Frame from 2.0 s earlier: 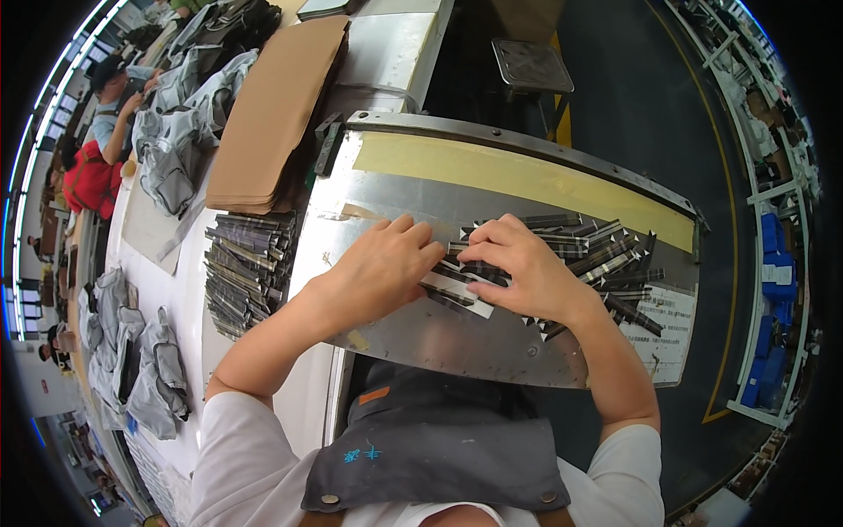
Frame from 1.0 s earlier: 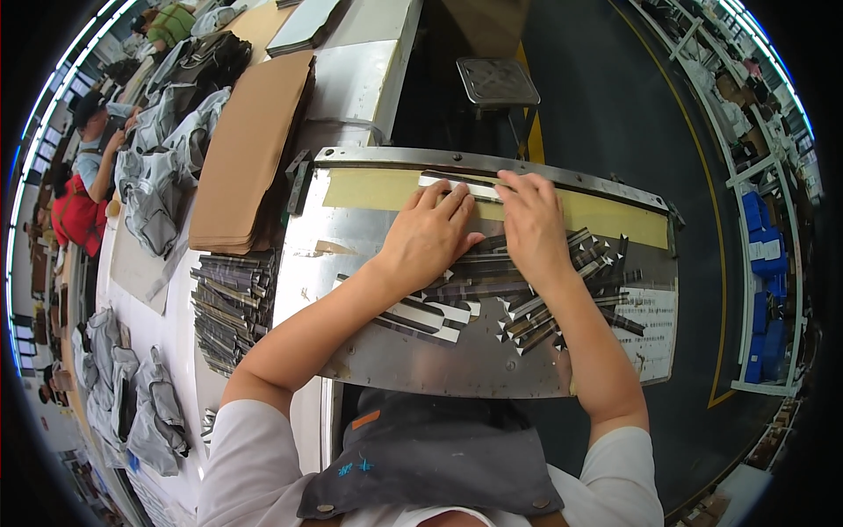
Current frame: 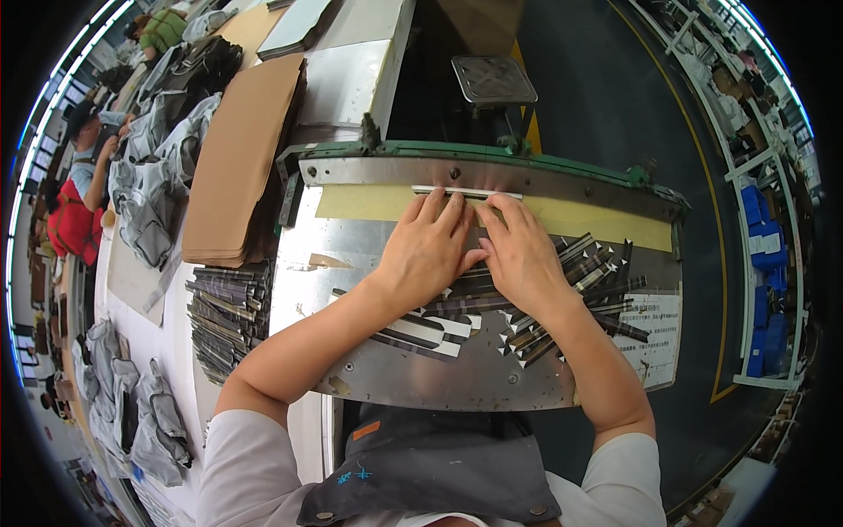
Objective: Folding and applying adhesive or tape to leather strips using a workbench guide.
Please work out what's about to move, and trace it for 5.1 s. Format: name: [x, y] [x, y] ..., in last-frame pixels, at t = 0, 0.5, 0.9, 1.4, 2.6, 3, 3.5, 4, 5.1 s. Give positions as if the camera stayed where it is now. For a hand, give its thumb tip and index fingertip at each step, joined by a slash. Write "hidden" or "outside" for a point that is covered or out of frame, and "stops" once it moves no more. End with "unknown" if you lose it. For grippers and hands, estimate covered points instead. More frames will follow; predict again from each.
left hand: [482, 253]/[465, 205] [478, 267]/[469, 248] [471, 245]/[471, 211] [477, 249]/[465, 199] [392, 325]/[406, 297] [404, 350]/[421, 317] [418, 353]/[428, 331] [398, 326]/[400, 318] [376, 399]/[383, 363]
right hand: [486, 242]/[483, 207] [490, 248]/[470, 212] [493, 243]/[490, 209] [487, 242]/[484, 204] [469, 295]/[442, 264] [457, 335]/[442, 315] [451, 341]/[448, 326] [449, 335]/[445, 321] [448, 333]/[447, 321]

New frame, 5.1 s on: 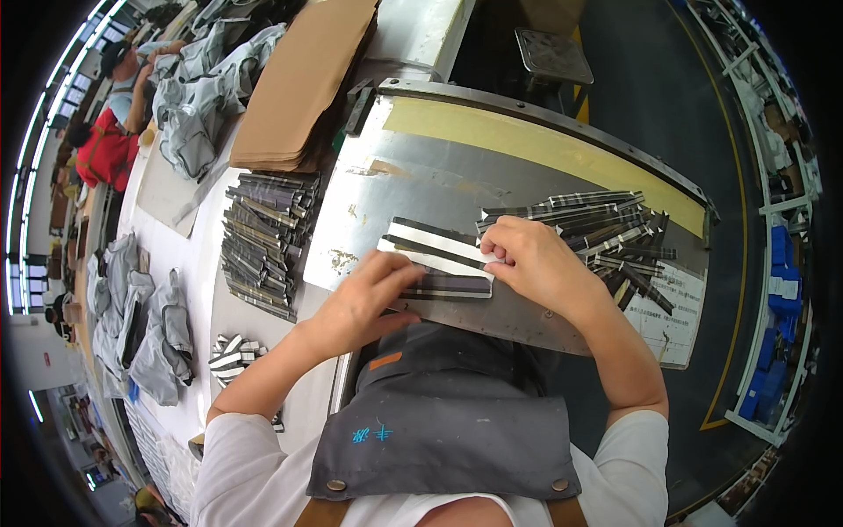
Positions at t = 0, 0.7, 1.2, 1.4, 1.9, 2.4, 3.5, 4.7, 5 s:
plaid strip with white backing: [441, 285] [336, 178] [434, 225] [437, 219] [247, 145] [501, 133] [520, 131] [531, 155] [518, 132]
left hand: [407, 322]/[423, 282] [257, 139]/[264, 127] [441, 239]/[433, 197] [427, 245]/[426, 222] [231, 149]/[238, 146] [465, 117]/[457, 108] [529, 189]/[517, 139] [529, 204]/[521, 185] [529, 192]/[524, 146]
right hand: [490, 263]/[492, 251] [491, 267]/[494, 256] [491, 267]/[491, 253] [492, 266]/[493, 252] [490, 265]/[493, 252] [540, 154]/[544, 151] [541, 185]/[542, 150] stops

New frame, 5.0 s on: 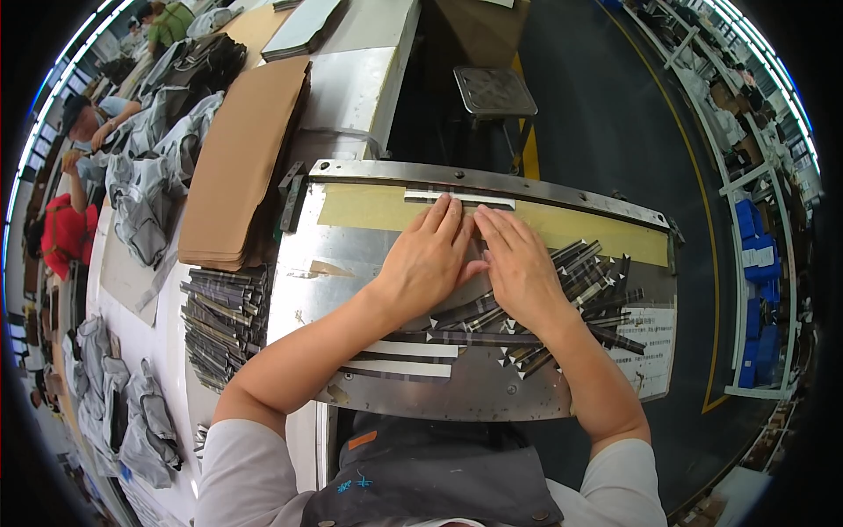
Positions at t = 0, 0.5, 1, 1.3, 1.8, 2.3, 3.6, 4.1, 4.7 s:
plaid strip with white backing: [460, 199] [460, 197] [467, 211] [465, 319] [460, 326] hidden hidden hidden hidden
plaid strip with white backing: [398, 369] [398, 369] [398, 369] [398, 369] [378, 354] [421, 321] [467, 301] [517, 161] [460, 200]
plaid strip with white backing: [408, 349] [408, 349] [408, 349] [408, 349] [388, 347] [405, 292] [411, 299] [224, 179] [402, 306]
left hand: [478, 261]/[468, 213] [480, 261]/[466, 213] [461, 245]/[456, 212] [418, 349]/[424, 318] [356, 351]/[364, 337] [400, 297]/[399, 294] [460, 295]/[455, 271] [131, 239]/[144, 227] [480, 261]/[464, 215]
right hand: [488, 256]/[481, 215] [489, 256]/[481, 214] [495, 248]/[485, 217] [458, 322]/[452, 304] [458, 336]/[447, 326] [437, 301]/[424, 291] [469, 280]/[468, 270] [544, 200]/[543, 201] [496, 241]/[482, 209]

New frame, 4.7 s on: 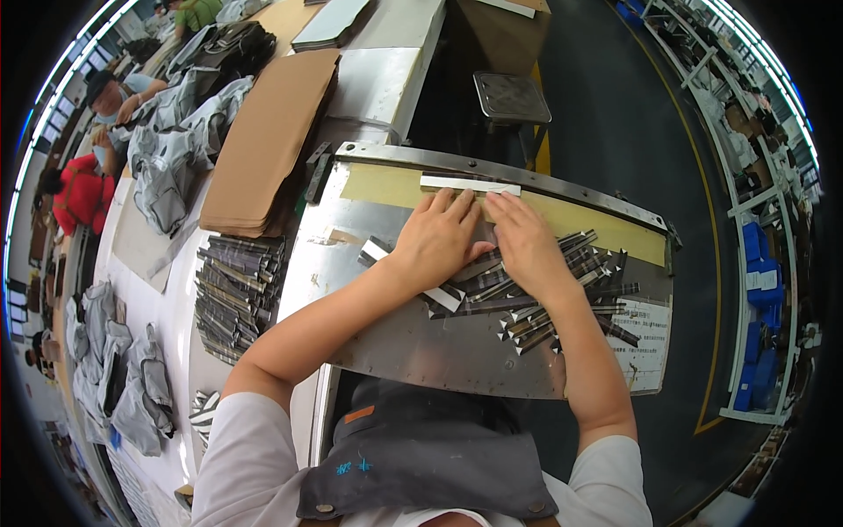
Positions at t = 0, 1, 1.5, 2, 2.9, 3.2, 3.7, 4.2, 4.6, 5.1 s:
plaid strip with white backing: [470, 186] [468, 188] [468, 192] [477, 204] [464, 190] [476, 249] hidden hidden hidden hidden
plaid strip with white backing: [411, 274] [411, 274] [411, 274] [411, 274] [411, 274] [422, 290] [437, 206] [410, 145] [471, 198] [474, 184]
plaid strip with white backing: hidden hidden hidden hidden hidden hidden [436, 244] [490, 208] [396, 332] [396, 332]
left hand: [485, 248]/[473, 205] [480, 243]/[472, 201] [477, 244]/[470, 202] [464, 246]/[462, 230] [470, 235]/[464, 205] [402, 298]/[420, 272] [419, 205]/[423, 199] [395, 142]/[402, 143] [466, 254]/[472, 212] [475, 242]/[470, 196]
right hand: [501, 231]/[490, 199] [487, 241]/[487, 205] [490, 243]/[488, 209] [493, 242]/[487, 206] [486, 238]/[484, 204] [486, 249]/[483, 233] [476, 258]/[470, 233] [509, 213]/[518, 181] [502, 229]/[490, 216] [490, 237]/[489, 203]

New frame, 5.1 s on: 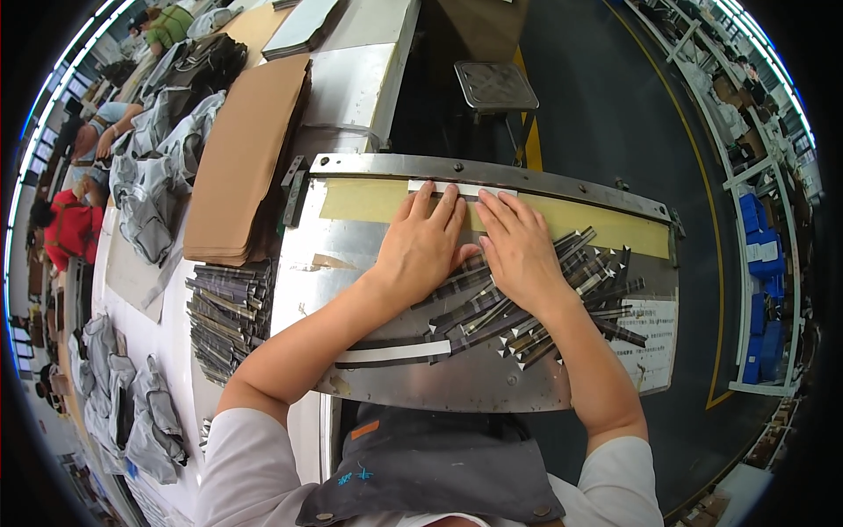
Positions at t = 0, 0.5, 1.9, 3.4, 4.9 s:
plaid strip with white backing: [393, 353] [393, 353] [393, 353] [423, 210] [470, 200]
left hand: [469, 247]/[460, 199] [472, 252]/[456, 203] [476, 251]/[464, 203] [451, 243]/[444, 216] [473, 261]/[473, 247]
right hand: [485, 241]/[481, 205] [485, 243]/[486, 207] [487, 244]/[482, 205] [479, 242]/[477, 228] [491, 244]/[476, 213]

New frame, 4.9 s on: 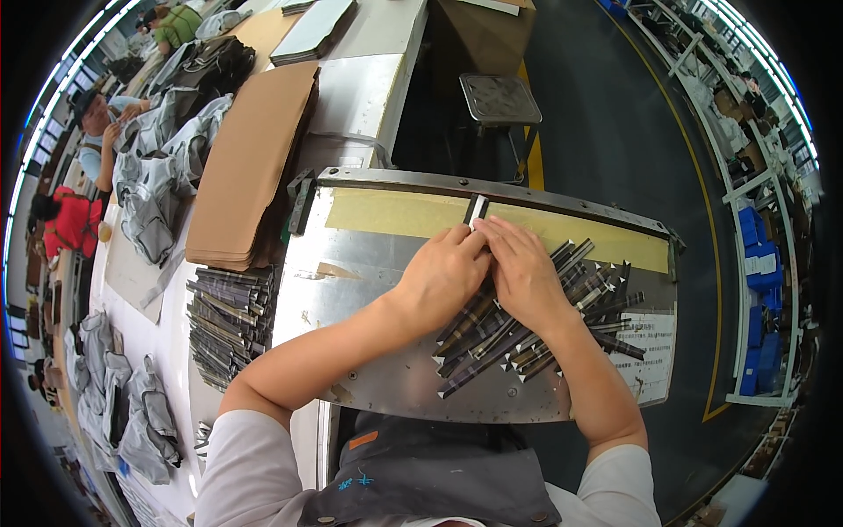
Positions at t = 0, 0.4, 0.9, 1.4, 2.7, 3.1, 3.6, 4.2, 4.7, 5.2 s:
large bunch of folded plaid strips: [520, 323] [520, 323] [520, 323] [520, 323] [545, 302] [493, 297] [454, 303] [401, 211] [294, 248] [333, 292]
small bunch of folded plaid strips: hidden hidden hidden hidden hidden [576, 271] [582, 278] [682, 257] [467, 309] [496, 247]
left hand: [477, 274]/[476, 260] [471, 249]/[475, 214] [482, 258]/[476, 218] [479, 256]/[474, 222] [508, 325]/[516, 256] [484, 300]/[493, 281] [457, 323]/[459, 271] [424, 251]/[424, 245] [353, 238]/[348, 234] [387, 280]/[366, 269]
right hand: [494, 258]/[481, 228] [495, 253]/[491, 216] [494, 259]/[487, 220] [494, 259]/[486, 221] [585, 313]/[564, 284] [549, 286]/[529, 265] [580, 283]/[565, 266] [664, 255]/[651, 255] [474, 322]/[455, 292] [476, 259]/[475, 252]

